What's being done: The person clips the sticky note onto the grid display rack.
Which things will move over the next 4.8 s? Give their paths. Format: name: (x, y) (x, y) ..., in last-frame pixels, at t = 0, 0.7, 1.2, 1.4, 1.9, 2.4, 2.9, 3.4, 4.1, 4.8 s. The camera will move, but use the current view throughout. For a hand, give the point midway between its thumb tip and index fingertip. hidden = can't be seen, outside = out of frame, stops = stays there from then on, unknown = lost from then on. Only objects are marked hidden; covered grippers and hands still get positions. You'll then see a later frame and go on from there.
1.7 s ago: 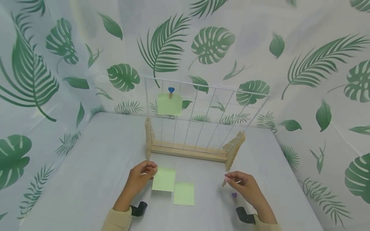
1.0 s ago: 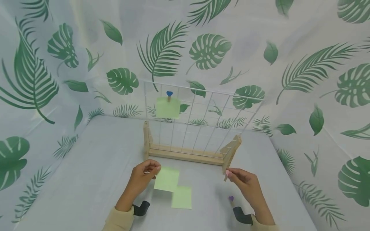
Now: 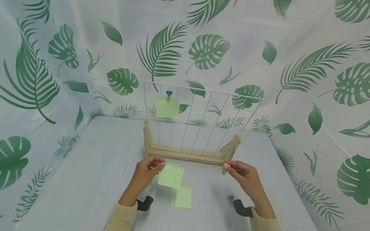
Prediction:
light green sticky note: (171, 176) (173, 173) (175, 170) (175, 169) (177, 166) (179, 163) (180, 160) (182, 158) (181, 152) (183, 148)
wooden clip with pink heart: (225, 168) (224, 164) (222, 160) (221, 159) (219, 156) (219, 154) (217, 151) (215, 149) (214, 145) (214, 142)
left hand: (171, 163) (173, 160) (174, 157) (175, 156) (177, 153) (178, 150) (179, 148) (181, 145) (181, 139) (182, 135)
right hand: (231, 165) (229, 162) (227, 158) (226, 157) (224, 154) (224, 151) (223, 147) (221, 147) (220, 143) (220, 140)

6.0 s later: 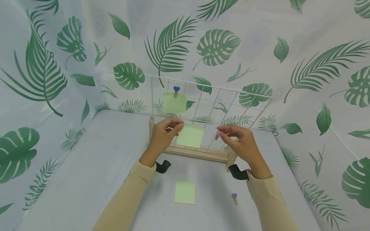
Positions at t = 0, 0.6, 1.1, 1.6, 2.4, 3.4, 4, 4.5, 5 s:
light green sticky note: (190, 136) (192, 132) (195, 131) (196, 128) (200, 124) (201, 120) (204, 116) (204, 115) (204, 113)
wooden clip with pink heart: (218, 135) (217, 132) (218, 129) (218, 126) (220, 119) (221, 114) (221, 110) (219, 108) (217, 103)
left hand: (189, 123) (191, 120) (193, 119) (195, 117) (198, 113) (199, 108) (202, 104) (202, 103) (202, 101)
right hand: (225, 132) (224, 130) (225, 127) (225, 123) (227, 116) (229, 111) (229, 107) (228, 105) (226, 101)

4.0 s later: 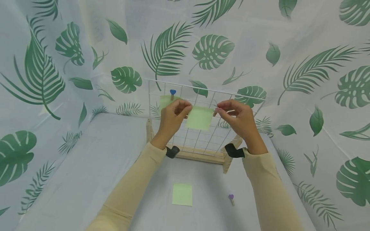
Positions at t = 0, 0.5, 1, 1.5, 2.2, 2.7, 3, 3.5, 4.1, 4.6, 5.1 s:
wooden clip with pink heart: (216, 112) (214, 109) (212, 105) (209, 102) (204, 101) stops
left hand: (197, 106) (198, 105) (198, 103) (198, 103) (198, 102) (198, 101) (197, 101) (196, 104) (194, 109) (194, 117) (193, 125)
right hand: (224, 109) (223, 107) (221, 103) (218, 99) (211, 98) (212, 98) (214, 100) (216, 104) (217, 112) (219, 120) (223, 127)

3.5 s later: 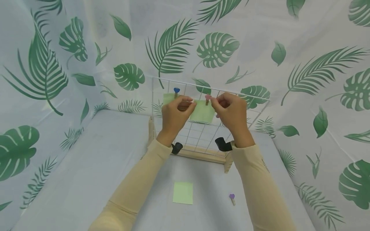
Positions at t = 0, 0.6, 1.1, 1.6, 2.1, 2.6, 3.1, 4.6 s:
left hand: (200, 102) (198, 108) (197, 116) (196, 124) (197, 133) (196, 140) (194, 146) (191, 161)
right hand: (220, 103) (221, 111) (223, 120) (226, 127) (228, 135) (230, 143) (233, 150) (235, 164)

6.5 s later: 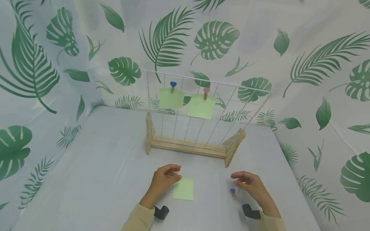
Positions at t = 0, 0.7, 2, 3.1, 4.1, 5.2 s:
light green sticky note: (183, 189) (183, 189) (184, 187) (186, 178) (192, 170) (196, 167)
wooden clip with purple heart: (233, 193) (233, 193) (233, 193) (232, 179) (233, 168) (236, 163)
left hand: (187, 172) (184, 175) (181, 179) (182, 172) (189, 162) (194, 157)
right hand: (239, 178) (239, 183) (238, 190) (237, 176) (239, 166) (241, 162)

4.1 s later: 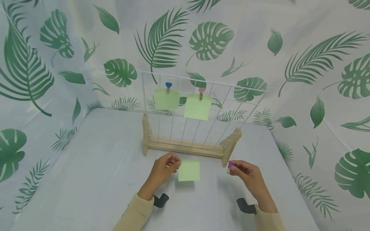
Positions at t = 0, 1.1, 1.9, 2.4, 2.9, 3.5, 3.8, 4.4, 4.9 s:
light green sticky note: (189, 171) (193, 167) (197, 164) (201, 161) (204, 159) (206, 156) (207, 154) (210, 151) (213, 147)
wooden clip with purple heart: (230, 167) (232, 162) (234, 158) (235, 156) (237, 154) (238, 151) (238, 150) (239, 145) (240, 140)
left hand: (186, 162) (191, 158) (195, 154) (199, 152) (202, 149) (204, 146) (204, 143) (209, 140) (212, 135)
right hand: (236, 166) (238, 161) (239, 157) (240, 154) (243, 152) (244, 149) (244, 148) (246, 143) (247, 138)

